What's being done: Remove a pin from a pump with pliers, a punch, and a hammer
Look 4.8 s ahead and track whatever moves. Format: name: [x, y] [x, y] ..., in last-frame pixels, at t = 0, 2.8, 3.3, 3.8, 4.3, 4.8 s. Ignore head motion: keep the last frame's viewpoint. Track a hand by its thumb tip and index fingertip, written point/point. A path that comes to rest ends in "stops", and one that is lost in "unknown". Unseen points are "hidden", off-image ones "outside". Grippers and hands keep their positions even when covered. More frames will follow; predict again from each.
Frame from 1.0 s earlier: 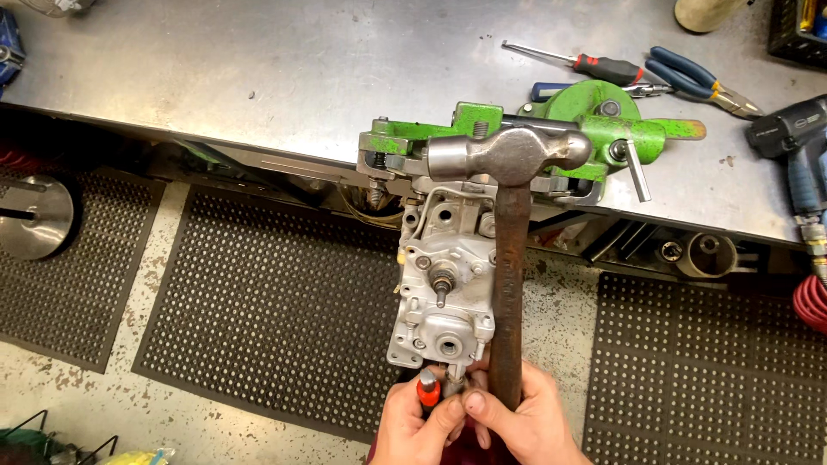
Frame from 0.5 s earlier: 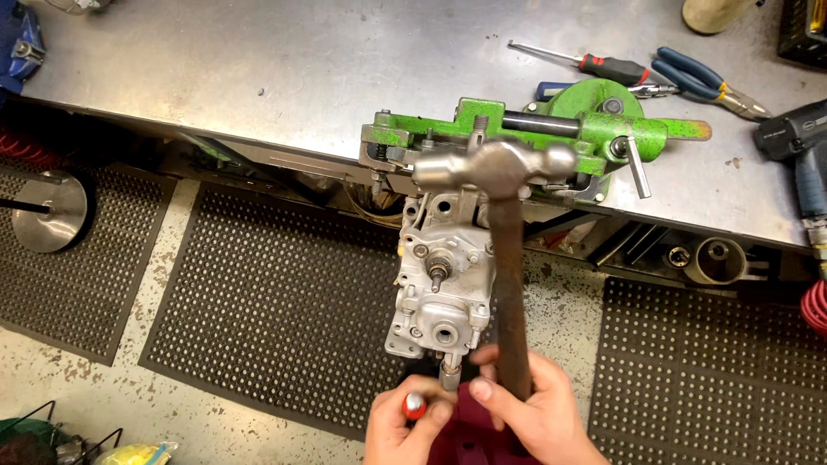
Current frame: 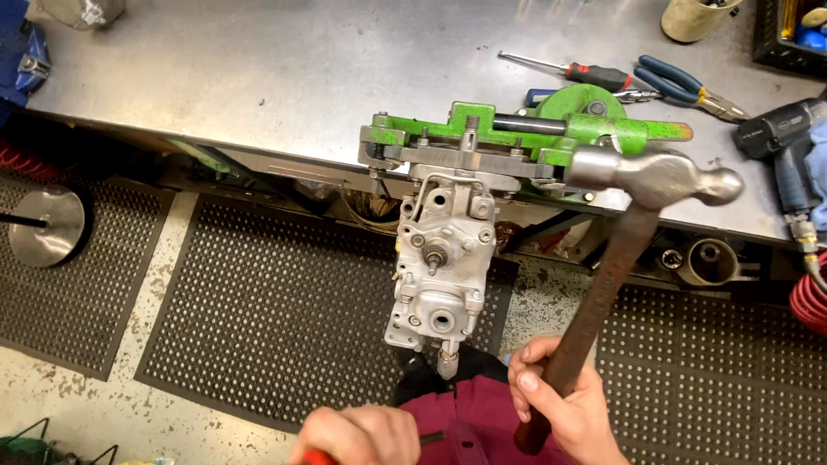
ball-peen hammer with wooden handle: [623, 252] hidden hidden [741, 95] [800, 81] [766, 82]
red-handled punch with steel striking cap: [329, 457] [573, 253] [584, 258] [556, 241] [551, 247] [573, 298]
left hand: [351, 416]/[365, 451] [647, 199]/[592, 232] [684, 206]/[607, 226] [614, 186]/[574, 206] [591, 194]/[553, 200] [616, 253]/[586, 267]

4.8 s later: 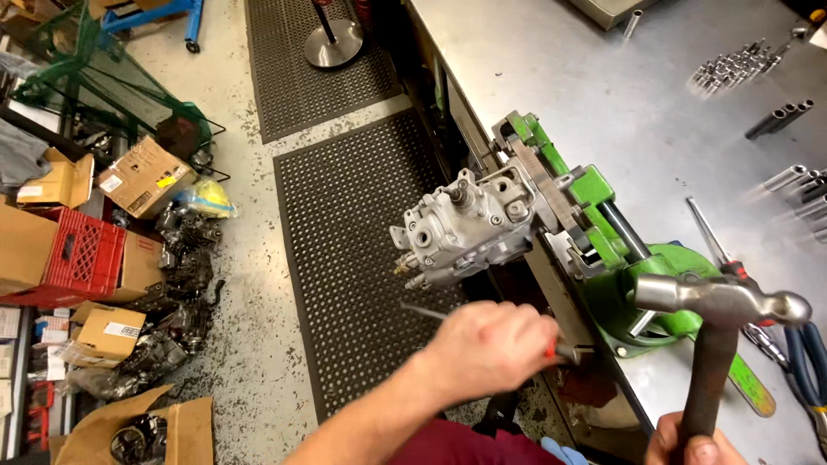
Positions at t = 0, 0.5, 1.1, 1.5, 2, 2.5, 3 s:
ball-peen hammer with wooden handle: outside outside outside [783, 338] outside [407, 130] [341, 110]
red-handled punch with steel striking cap: [507, 337] [572, 394] [684, 356] [717, 283] [771, 203] [246, 112] [304, 64]
left hand: [566, 346]/[539, 335] outside [759, 410]/[808, 401] [729, 315]/[813, 336] [821, 239]/outside [237, 113]/[302, 84] [309, 61]/[326, 67]

